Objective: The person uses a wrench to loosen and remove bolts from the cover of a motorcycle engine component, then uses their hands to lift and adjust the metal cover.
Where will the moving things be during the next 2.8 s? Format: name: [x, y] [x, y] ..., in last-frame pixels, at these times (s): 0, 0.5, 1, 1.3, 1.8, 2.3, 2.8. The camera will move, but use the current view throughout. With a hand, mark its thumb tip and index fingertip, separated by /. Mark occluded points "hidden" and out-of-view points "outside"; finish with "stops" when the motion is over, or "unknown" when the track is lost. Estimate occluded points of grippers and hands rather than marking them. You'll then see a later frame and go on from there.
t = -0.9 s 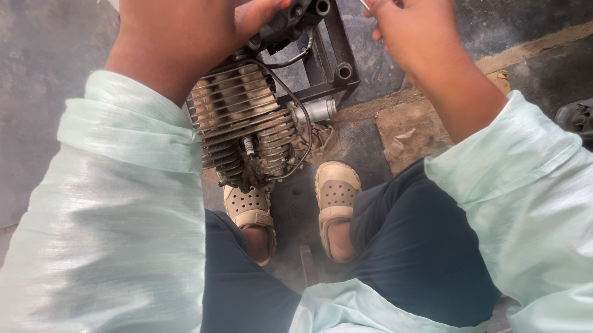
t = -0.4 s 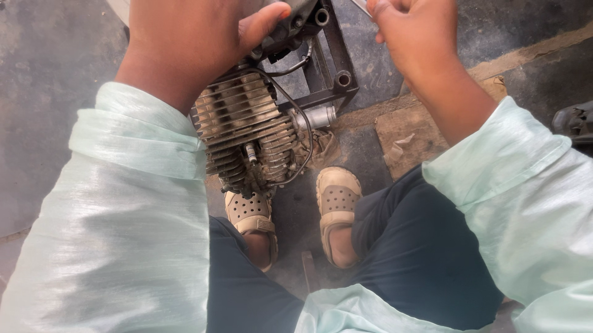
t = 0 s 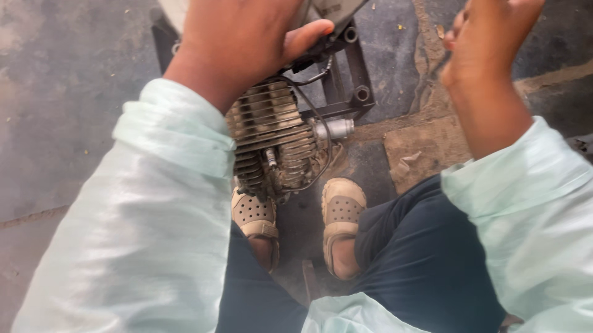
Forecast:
silver ring wrench: [390, 10] outside [371, 2] [368, 5] [375, 13] outside outside
right hand: outside/[468, 9] outside outside outside outside outside outside

